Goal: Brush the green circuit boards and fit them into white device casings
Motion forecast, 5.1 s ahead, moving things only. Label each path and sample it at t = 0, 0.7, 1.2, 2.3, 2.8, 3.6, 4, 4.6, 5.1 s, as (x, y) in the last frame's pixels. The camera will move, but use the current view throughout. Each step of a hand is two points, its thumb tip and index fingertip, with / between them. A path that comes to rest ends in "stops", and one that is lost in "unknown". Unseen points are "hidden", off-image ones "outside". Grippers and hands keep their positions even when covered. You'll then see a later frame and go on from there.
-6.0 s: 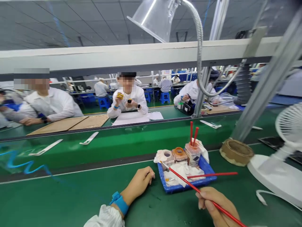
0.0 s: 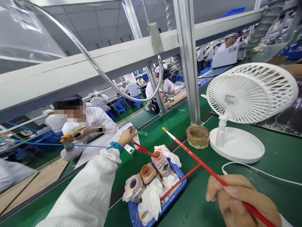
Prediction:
red-handled paintbrush: hidden hidden hidden hidden hidden (164, 191) (159, 197) (164, 202) (172, 211)
white device casing with wired green circuit board: (135, 136) hidden hidden hidden hidden outside outside (106, 176) (106, 176)
left hand: (136, 129)/(136, 129) outside outside outside outside outside (86, 214)/(87, 202) (114, 145)/(117, 144) outside

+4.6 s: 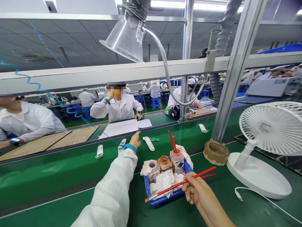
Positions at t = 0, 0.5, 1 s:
red-handled paintbrush: (182, 183) (188, 191) (178, 197)
left hand: (140, 130)/(141, 131) (126, 196)/(124, 214) (125, 204)/(128, 213)
right hand: (186, 172)/(188, 180) (193, 181)/(191, 188) (187, 189)/(184, 192)

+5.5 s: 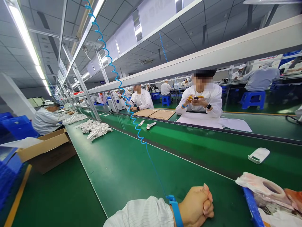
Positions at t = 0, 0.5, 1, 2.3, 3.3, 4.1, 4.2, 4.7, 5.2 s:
left hand: (207, 182)/(210, 198) (215, 190)/(214, 199) (224, 200)/(219, 198) (217, 192)/(217, 191) (209, 181)/(213, 196) (211, 182)/(213, 197) (210, 182)/(213, 198) (216, 187)/(216, 200) (218, 191)/(220, 199)

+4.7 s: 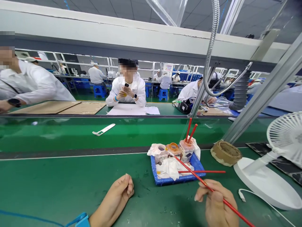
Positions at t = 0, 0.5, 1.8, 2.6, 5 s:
red-handled paintbrush: (210, 189) (205, 185) (203, 184) (210, 185) hidden
left hand: (131, 173)/(131, 185) (133, 175)/(135, 181) (130, 175)/(131, 192) (136, 179)/(140, 180) (136, 180)/(139, 176)
right hand: (215, 190)/(207, 186) (205, 187)/(196, 178) (206, 183)/(196, 177) (205, 183)/(196, 177) unknown

